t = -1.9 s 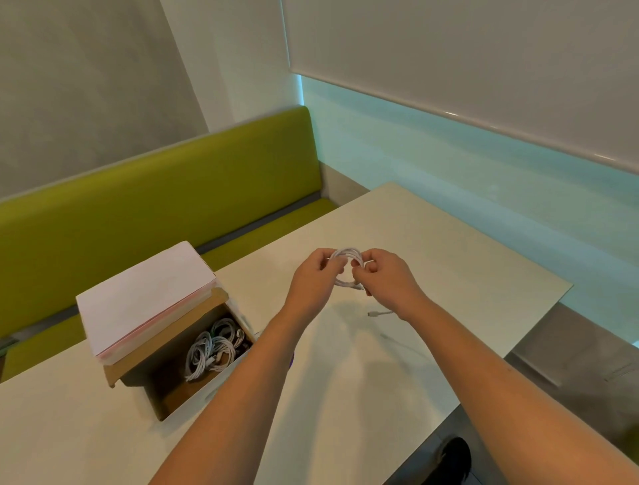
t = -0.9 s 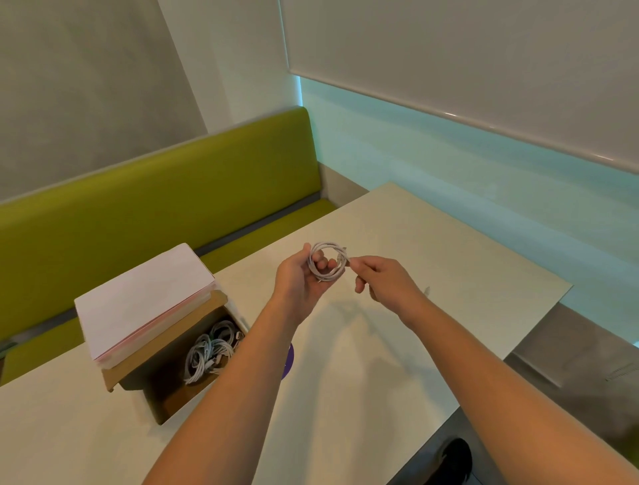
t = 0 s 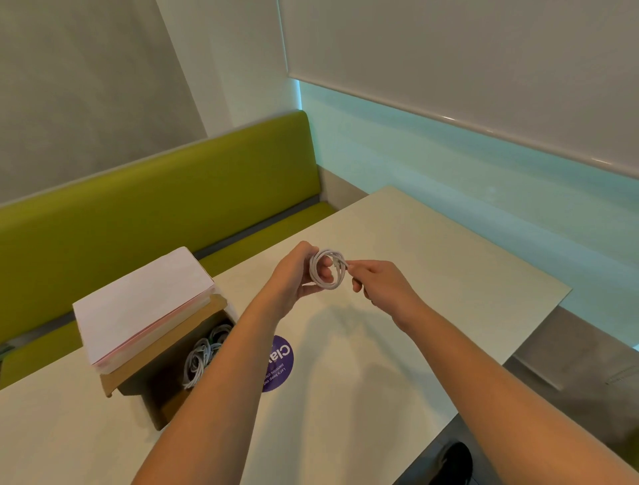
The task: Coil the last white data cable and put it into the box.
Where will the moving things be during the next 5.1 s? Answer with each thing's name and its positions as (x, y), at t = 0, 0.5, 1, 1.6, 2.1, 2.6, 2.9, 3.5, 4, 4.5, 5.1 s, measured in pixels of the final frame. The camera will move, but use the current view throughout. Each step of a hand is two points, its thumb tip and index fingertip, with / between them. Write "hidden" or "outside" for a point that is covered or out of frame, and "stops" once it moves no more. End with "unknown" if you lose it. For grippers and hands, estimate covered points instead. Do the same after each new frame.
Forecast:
white data cable: (327, 269) (329, 287) (328, 292) (339, 287) (339, 278) (345, 281) (346, 279) (349, 272) (325, 249) (341, 251) (340, 256)
left hand: (317, 250)/(331, 266) (331, 260)/(337, 284) (336, 267)/(341, 284) (338, 265)/(348, 274) (328, 255)/(338, 269) (336, 257)/(343, 267) (335, 260)/(340, 263) (336, 254)/(343, 254) (312, 231)/(319, 231) (324, 237)/(333, 237) (322, 248)/(325, 244)
right hand: (354, 262)/(339, 263) (347, 267)/(338, 268) (348, 277)/(349, 276) (388, 288)/(382, 283) (380, 252)/(367, 253) (381, 248)/(363, 251) (373, 258)/(355, 265) (347, 294)/(346, 271) (358, 340)/(356, 325) (345, 263)/(343, 279) (360, 260)/(356, 270)

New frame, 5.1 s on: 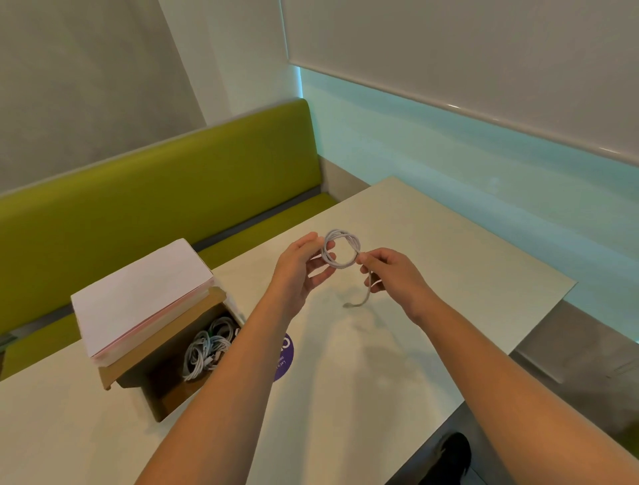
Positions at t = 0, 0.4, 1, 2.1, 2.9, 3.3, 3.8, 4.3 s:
white data cable: (340, 249) (341, 252) (346, 244) (347, 240) (357, 250) (342, 264) (337, 258) (340, 269)
left hand: (323, 240)/(325, 236) (323, 246)/(332, 249) (328, 250)/(337, 250) (330, 244)/(335, 242) (349, 263)/(355, 257) (330, 236)/(348, 259) (326, 234)/(336, 249) (328, 247)/(343, 249)
right hand: (361, 253)/(357, 262) (363, 255)/(360, 255) (375, 252)/(369, 254) (342, 273)/(339, 261) (368, 251)/(360, 260) (355, 258)/(356, 278) (357, 262)/(341, 250) (361, 255)/(355, 254)

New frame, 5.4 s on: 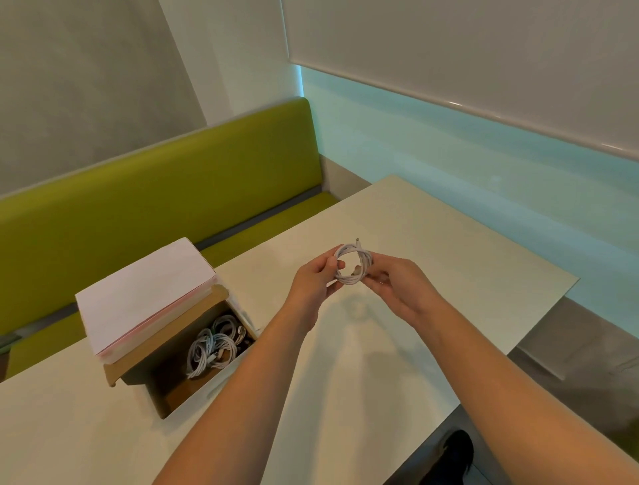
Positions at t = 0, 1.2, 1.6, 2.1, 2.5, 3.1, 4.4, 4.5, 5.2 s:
white data cable: (351, 264) (350, 276) (349, 275) (364, 274) (352, 276) (342, 287) (199, 361) (194, 366) (190, 368)
left hand: (334, 258)/(346, 249) (347, 261)/(355, 262) (345, 259)/(357, 263) (357, 262)/(368, 268) (349, 255)/(359, 268) (332, 264)/(340, 270) (188, 364)/(175, 365) (181, 367)/(172, 367) (206, 369)/(175, 356)
right hand: (365, 271)/(351, 261) (356, 273)/(355, 276) (354, 269)/(348, 267) (362, 279)/(365, 252) (355, 277)/(361, 274) (346, 291)/(351, 282) (204, 350)/(208, 344) (204, 347)/(202, 346) (198, 346)/(210, 337)

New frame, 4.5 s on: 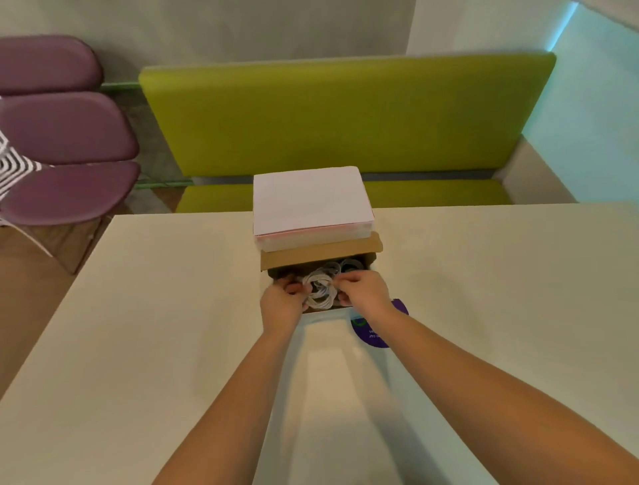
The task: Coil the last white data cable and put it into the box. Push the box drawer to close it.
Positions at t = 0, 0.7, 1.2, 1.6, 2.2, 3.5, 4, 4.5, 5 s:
white data cable: (318, 290) (311, 288) (308, 291) (304, 290) (303, 289) (305, 291) (304, 291) (295, 299) (295, 299)
left hand: (309, 285)/(300, 279) (324, 298)/(303, 270) (320, 297)/(301, 268) (315, 295)/(294, 276) (313, 298)/(299, 274) (316, 291)/(295, 282) (315, 291)/(300, 281) (256, 274)/(267, 270) (272, 259)/(276, 274)
right hand: (335, 280)/(333, 278) (327, 275)/(339, 272) (321, 269)/(333, 270) (314, 266)/(328, 273) (331, 263)/(345, 279) (328, 293)/(339, 278) (362, 280)/(355, 279) (378, 254)/(373, 235) (363, 258)/(370, 243)

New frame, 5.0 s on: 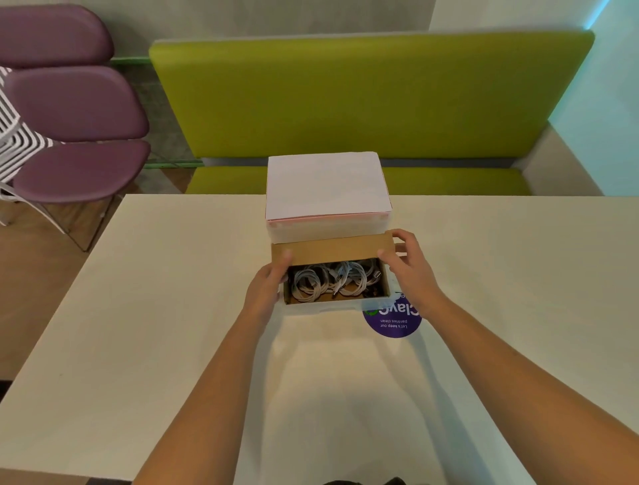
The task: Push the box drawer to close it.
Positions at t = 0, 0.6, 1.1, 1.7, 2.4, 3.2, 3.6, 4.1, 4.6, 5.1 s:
left hand: (286, 245)/(288, 259) (299, 254)/(281, 249) (302, 287)/(291, 261) (302, 293)/(296, 268) (294, 291)/(294, 270) (301, 288)/(294, 269) (305, 288)/(295, 270) (309, 284)/(293, 270) (311, 277)/(294, 269) (316, 288)/(295, 265)
right hand: (379, 246)/(386, 232) (380, 254)/(379, 241) (378, 288)/(385, 259) (380, 286)/(383, 267) (381, 286)/(393, 272) (381, 285)/(393, 273) (379, 288)/(391, 274) (378, 292)/(393, 282) (382, 281)/(398, 277) (382, 293)/(382, 262)

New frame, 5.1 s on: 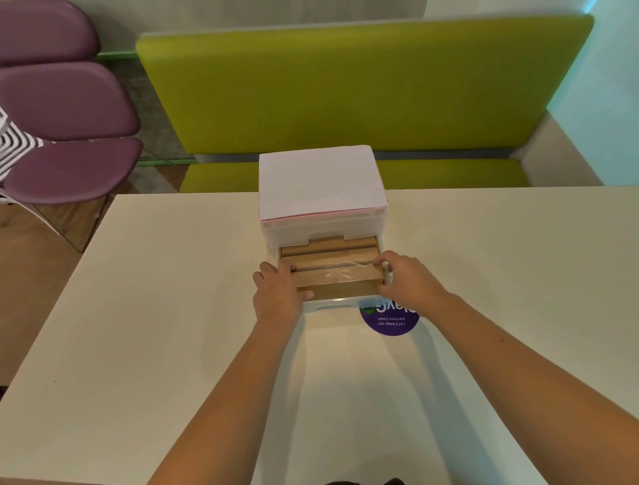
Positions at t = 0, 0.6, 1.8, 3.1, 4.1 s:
left hand: (312, 288)/(290, 264) (310, 284)/(289, 265) (314, 276)/(298, 262) (328, 275)/(318, 256) (307, 286)/(315, 253)
right hand: (379, 291)/(379, 259) (374, 291)/(375, 259) (373, 277)/(379, 271) (361, 279)/(363, 264) (358, 287)/(354, 261)

